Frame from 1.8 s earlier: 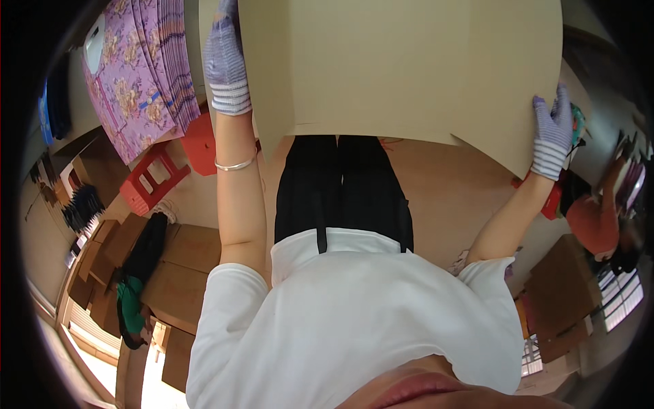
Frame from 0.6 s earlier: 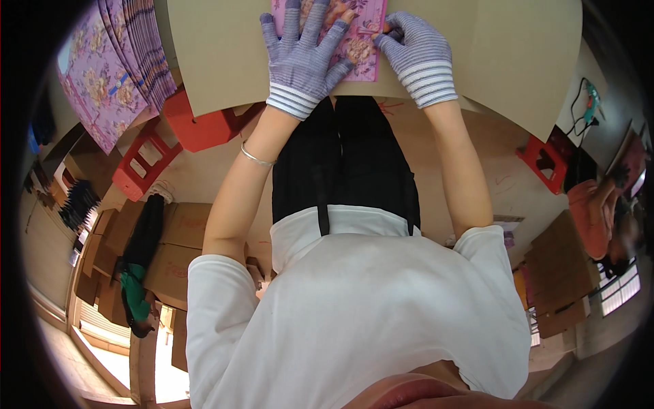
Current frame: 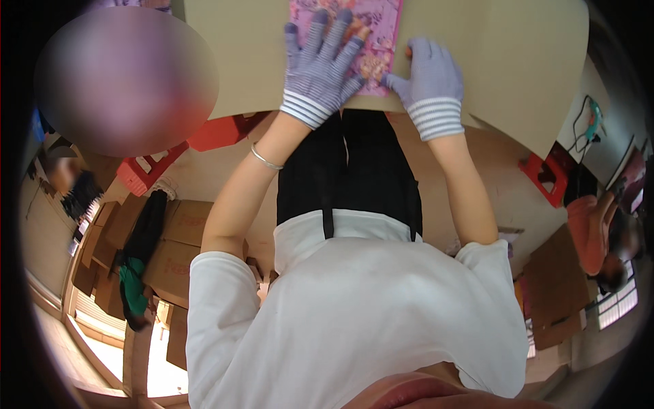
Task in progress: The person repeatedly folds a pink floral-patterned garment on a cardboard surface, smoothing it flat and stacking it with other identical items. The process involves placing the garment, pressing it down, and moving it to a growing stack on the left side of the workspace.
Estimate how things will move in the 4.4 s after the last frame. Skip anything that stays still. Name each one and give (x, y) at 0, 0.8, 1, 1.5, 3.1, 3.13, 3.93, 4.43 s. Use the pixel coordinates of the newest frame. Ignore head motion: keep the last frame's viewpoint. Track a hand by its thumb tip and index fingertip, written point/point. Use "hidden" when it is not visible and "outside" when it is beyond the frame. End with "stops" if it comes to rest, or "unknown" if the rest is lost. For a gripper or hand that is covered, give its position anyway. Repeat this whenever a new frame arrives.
pink floral paper garment with beige backing: (386, 31) outside outside (387, 0) outside outside outside outside
right hand: (387, 76)/(411, 54) (388, 90)/(406, 65) (389, 85)/(408, 62) (552, 77)/(563, 69) outside outside outside outside

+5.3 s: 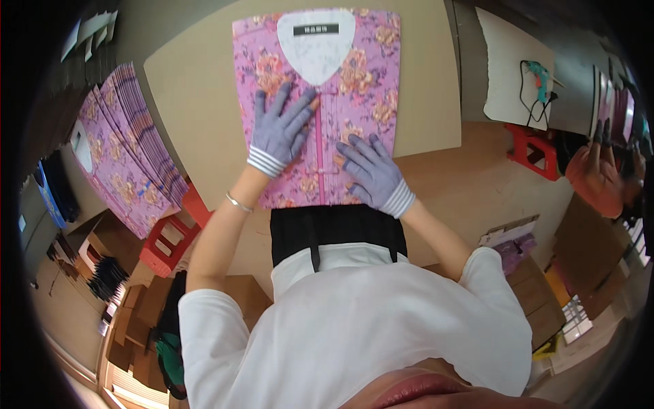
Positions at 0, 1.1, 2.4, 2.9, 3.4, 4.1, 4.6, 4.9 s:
pink floral paper garment with beige backing: (319, 107) (323, 112) (122, 164) (114, 181) stops
pink floral paper garment with beige backing: (204, 102) (204, 102) (204, 102) (311, 84) (311, 93) (294, 89) (296, 92) (290, 96)
left hand: (303, 122)/(315, 95) (310, 169)/(320, 138) (121, 211)/(110, 206) (257, 141)/(250, 114) (183, 157)/(167, 152) (282, 119)/(266, 91) (292, 120)/(270, 88) (255, 144)/(205, 115)
right hand: (350, 182)/(341, 156) (358, 149)/(338, 124) (429, 80)/(435, 65) (464, 91)/(485, 75) (511, 88)/(494, 73) (310, 95)/(310, 62) (322, 101)/(343, 55) (362, 141)/(391, 70)

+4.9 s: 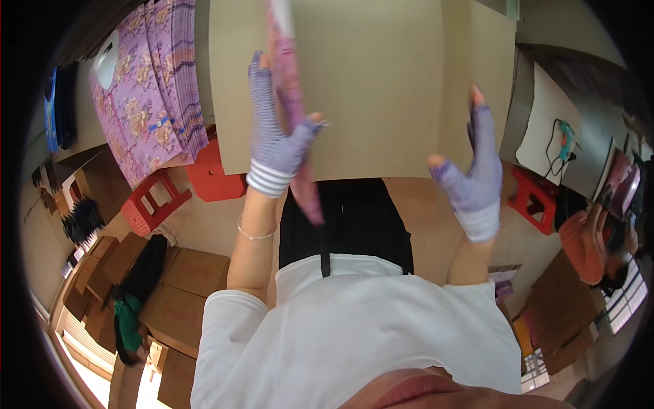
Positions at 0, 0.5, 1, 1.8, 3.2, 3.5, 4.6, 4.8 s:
pink floral paper garment with beige backing: (363, 77) (368, 85) (375, 87) (370, 91) (365, 58) (369, 64) (370, 57) (371, 57)
left hand: (314, 110)/(270, 61) (252, 48)/(232, 17) (370, 84)/(367, 47) (347, 138)/(350, 91) (348, 100)/(363, 58) (353, 129)/(358, 96) (347, 67)/(350, 39) (349, 70)/(359, 43)
right hand: (432, 141)/(474, 87) (503, 95)/(514, 70) (370, 110)/(378, 100) (370, 110)/(380, 98) (375, 133)/(390, 106) (373, 126)/(387, 100) (391, 56)/(405, 34) (391, 59)/(403, 35)

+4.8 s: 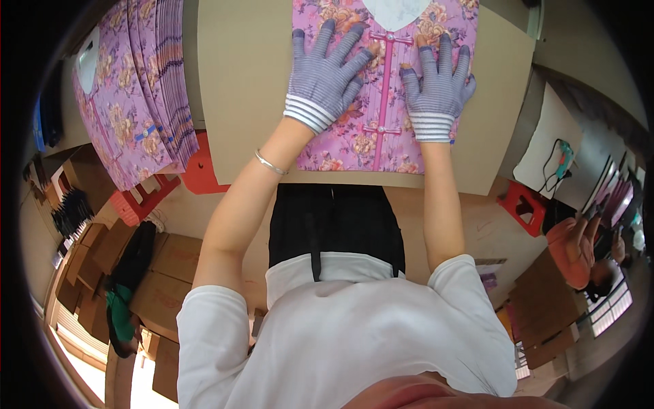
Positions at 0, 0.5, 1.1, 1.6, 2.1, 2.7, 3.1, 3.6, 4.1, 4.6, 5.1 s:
pink floral paper garment with beige backing: (384, 70) (382, 64) (384, 64) (382, 65) (381, 74) (366, 76) (121, 106) (117, 112) stops
pink floral paper garment with beige backing: (247, 82) (247, 82) (247, 82) (247, 82) (247, 82) (247, 82) (247, 82) (364, 73) (397, 82) (385, 91) (375, 91)
left hand: (356, 76)/(371, 48) (356, 82)/(373, 54) (358, 85)/(378, 58) (355, 93)/(374, 65) (350, 83)/(367, 59) (277, 135)/(260, 119) (107, 176)/(94, 169) (274, 123)/(269, 90) (191, 85)/(182, 74) (353, 123)/(343, 74) (295, 101)/(273, 55)
right hand: (403, 68)/(419, 43) (401, 35)/(414, 9) (399, 35)/(414, 8) (412, 73)/(406, 42) (402, 75)/(399, 43) (430, 141)/(430, 128) (230, 161)/(218, 129) (506, 124)/(522, 123) (558, 183)/(562, 175) (438, 128)/(455, 95) (519, 143)/(505, 106)

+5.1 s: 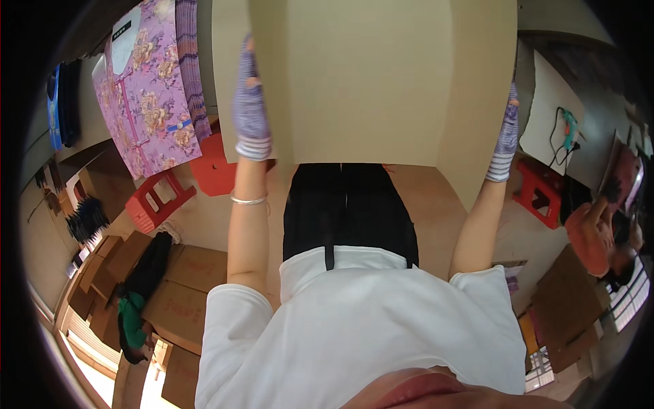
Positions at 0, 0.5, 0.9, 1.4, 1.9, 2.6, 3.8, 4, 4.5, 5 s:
pink floral paper garment with beige backing: (370, 72) (375, 70) (380, 83) (379, 82) (379, 84) (380, 49) (374, 59) (380, 61) (380, 50) (380, 47)
left hand: (297, 71)/(278, 39) (299, 57)/(287, 33) (298, 18)/outside (369, 83)/(365, 50) (365, 104)/(369, 64) (358, 119)/(377, 88) (349, 75)/(355, 42) (353, 67)/(354, 35) (352, 67)/(354, 40) (358, 72)/(369, 50)
right hand: (506, 94)/(488, 68) (486, 108)/(508, 80) (479, 84)/(484, 66) (374, 109)/(384, 96) (374, 109)/(384, 98) (375, 126)/(387, 101) (436, 101)/(444, 82) (552, 101)/(550, 93) (395, 53)/(419, 25) (391, 34)/(410, 13)

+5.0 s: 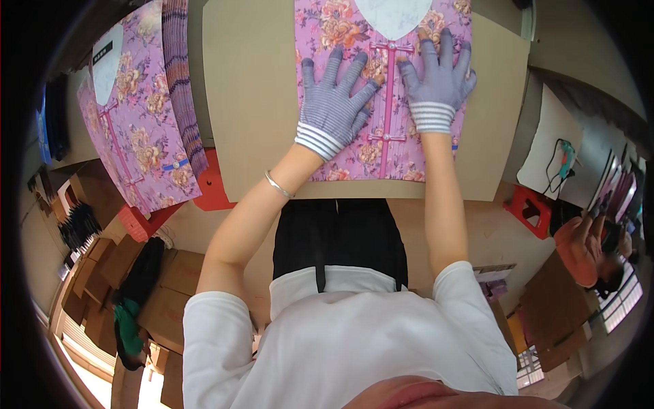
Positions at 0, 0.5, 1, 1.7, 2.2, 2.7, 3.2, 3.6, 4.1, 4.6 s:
pink floral paper garment with beige backing: (386, 74) (387, 73) (385, 73) (385, 77) (383, 84) (385, 103) (385, 124) (382, 121) (388, 128) (143, 125)
left hand: (363, 105)/(377, 81) (372, 69)/(381, 38) (375, 65)/(379, 34) (373, 75)/(385, 52) (364, 74)/(382, 50) (361, 104)/(381, 84) (364, 138)/(385, 119) (363, 140)/(385, 118) (303, 161)/(286, 142) (113, 178)/(101, 171)
right hand: (400, 63)/(422, 40) (399, 48)/(418, 24) (397, 49)/(417, 26) (404, 143)/(399, 112) outside (403, 211)/(406, 185) (426, 97)/(427, 64) (461, 13)/outside (465, 172)/(461, 166) (243, 183)/(229, 144)

